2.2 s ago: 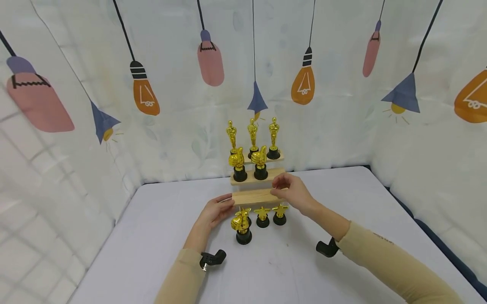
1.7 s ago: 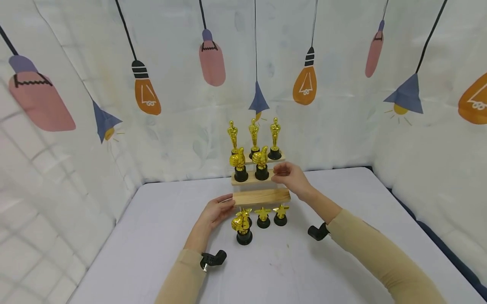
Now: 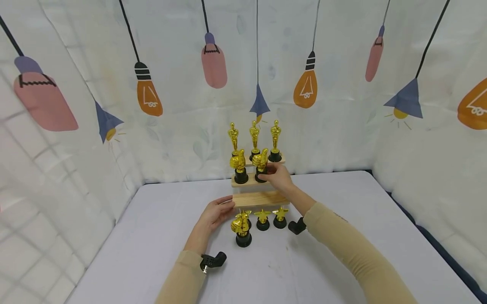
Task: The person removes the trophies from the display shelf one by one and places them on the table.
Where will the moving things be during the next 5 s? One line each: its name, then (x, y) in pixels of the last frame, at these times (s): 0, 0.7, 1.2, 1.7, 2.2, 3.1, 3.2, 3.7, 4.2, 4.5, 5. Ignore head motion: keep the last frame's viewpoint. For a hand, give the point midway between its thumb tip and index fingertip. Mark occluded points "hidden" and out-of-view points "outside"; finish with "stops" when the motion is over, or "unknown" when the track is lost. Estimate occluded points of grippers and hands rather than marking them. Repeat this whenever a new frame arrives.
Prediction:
gold thumbs-up trophy: (260, 165) (261, 167) (262, 168) (265, 175) (267, 187) (267, 209) (267, 211) (265, 225) (263, 230) stops
right hand: (255, 170) (255, 172) (256, 173) (259, 182) (262, 194) (261, 216) (261, 219) (258, 233) (257, 239) stops

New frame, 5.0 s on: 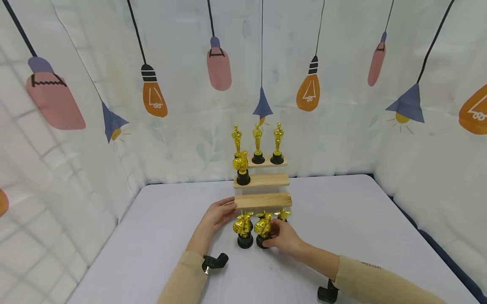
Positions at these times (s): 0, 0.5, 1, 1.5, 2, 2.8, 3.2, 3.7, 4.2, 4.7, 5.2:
right hand: (257, 239) (259, 240) (266, 237) (272, 222) (269, 201) (250, 180) (248, 172) (241, 171) (236, 172) stops

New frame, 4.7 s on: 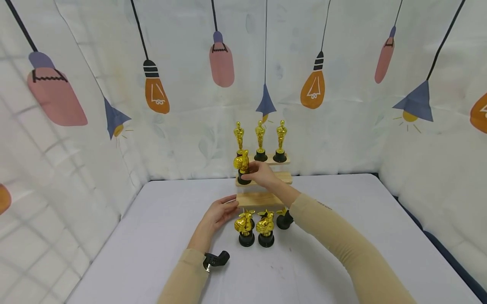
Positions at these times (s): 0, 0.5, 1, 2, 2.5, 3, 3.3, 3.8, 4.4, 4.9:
gold thumbs-up trophy: (243, 167) (245, 169) (251, 169) (272, 184) (285, 193) (293, 207) (290, 215) (287, 224) (285, 227) (285, 228)
right hand: (235, 172) (238, 173) (244, 174) (265, 189) (277, 199) (286, 211) (283, 221) (281, 231) (281, 235) (293, 220)

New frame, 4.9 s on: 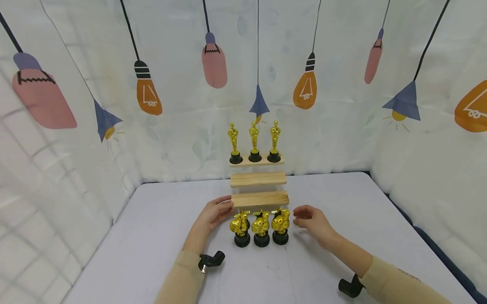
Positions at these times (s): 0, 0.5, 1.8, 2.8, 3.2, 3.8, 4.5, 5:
gold human statuette trophy: (275, 142) (275, 142) (275, 142) (275, 142) (275, 142) (274, 149) (280, 163) (278, 176)
right hand: (288, 219) (293, 194) (277, 157) (268, 152) (267, 154) (267, 161) (273, 177) (270, 191)

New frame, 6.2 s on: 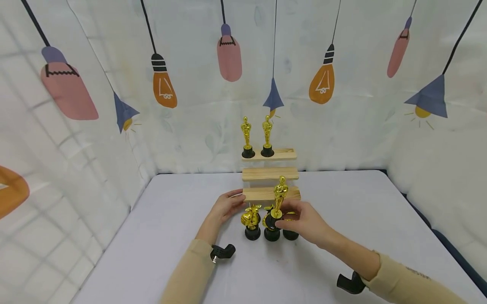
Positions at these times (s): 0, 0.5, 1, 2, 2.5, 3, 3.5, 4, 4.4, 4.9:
gold human statuette trophy: (279, 203) (271, 217) (266, 226) (254, 238) (251, 242) (251, 242) (250, 237) stops
right hand: (268, 220) (261, 234) (256, 242) (246, 254) (244, 257) (244, 255) (242, 250) (246, 250) (258, 249) (260, 229)

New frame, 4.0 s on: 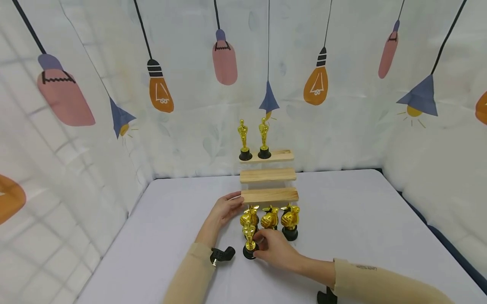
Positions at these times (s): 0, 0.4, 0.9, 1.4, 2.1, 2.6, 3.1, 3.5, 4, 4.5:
right hand: (246, 251) (257, 250) (259, 229) (266, 192) (269, 162) (265, 152) (262, 148) (258, 146) stops

